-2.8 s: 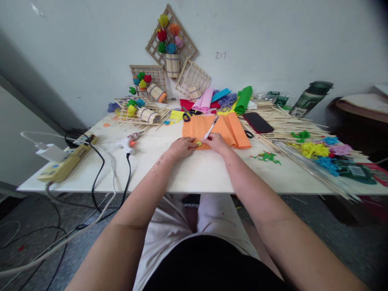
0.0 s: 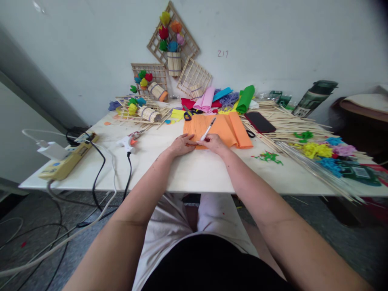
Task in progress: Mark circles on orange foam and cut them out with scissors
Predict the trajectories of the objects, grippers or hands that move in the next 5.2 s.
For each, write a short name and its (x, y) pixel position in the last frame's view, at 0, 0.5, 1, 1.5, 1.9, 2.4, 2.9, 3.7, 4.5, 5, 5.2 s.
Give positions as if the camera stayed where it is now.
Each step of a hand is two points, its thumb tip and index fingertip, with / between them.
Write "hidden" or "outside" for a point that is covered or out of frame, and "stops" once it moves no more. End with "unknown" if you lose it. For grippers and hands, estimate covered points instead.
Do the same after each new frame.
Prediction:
left hand: (194, 147)/(197, 144) (194, 147)/(197, 143) (194, 147)/(198, 143) (194, 147)/(198, 143) (194, 148)/(198, 143) (194, 148)/(197, 143) (194, 148)/(197, 143) (195, 147)/(194, 135) (194, 147)/(199, 143) stops

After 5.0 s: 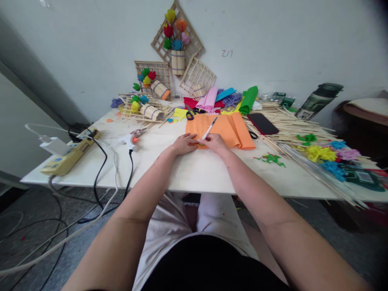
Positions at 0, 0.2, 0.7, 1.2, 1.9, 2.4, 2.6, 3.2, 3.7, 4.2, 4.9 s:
white marker pen: (210, 129) (210, 128) (213, 128) (224, 132) (229, 128) (228, 131) (227, 132) (229, 130) (222, 134) (219, 135) (219, 135)
small yellow circle template: (201, 143) (201, 143) (201, 144) (201, 143) (200, 138) (211, 129) (212, 131) (213, 129) (208, 139) stops
left hand: (196, 147)/(200, 142) (196, 147)/(200, 142) (197, 147)/(198, 138) (196, 138)/(195, 139) (202, 139)/(195, 137) (215, 132)/(206, 131) (214, 134)/(207, 131) (204, 129)/(202, 123) (206, 146)/(204, 136) stops
right hand: (198, 141)/(200, 142) (198, 141)/(201, 142) (200, 138)/(202, 140) (212, 130)/(210, 128) (217, 125)/(216, 126) (214, 130)/(215, 126) (214, 130)/(215, 127) (216, 129)/(216, 125) (210, 139)/(210, 134) stops

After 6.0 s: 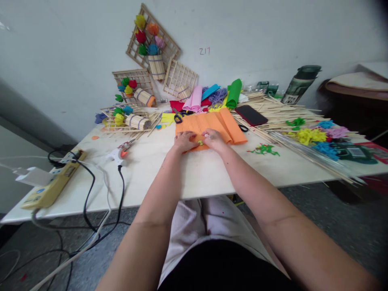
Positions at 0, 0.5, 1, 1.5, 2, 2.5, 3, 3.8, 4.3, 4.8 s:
white marker pen: (210, 135) (211, 136) (210, 136) (211, 133) (211, 134) (215, 125) (213, 127) (210, 125) stops
right hand: (205, 141)/(201, 136) (205, 140)/(201, 134) (204, 142)/(200, 135) (206, 138)/(202, 133) (205, 139)/(201, 135) (203, 132)/(203, 138) (202, 136)/(202, 136) stops

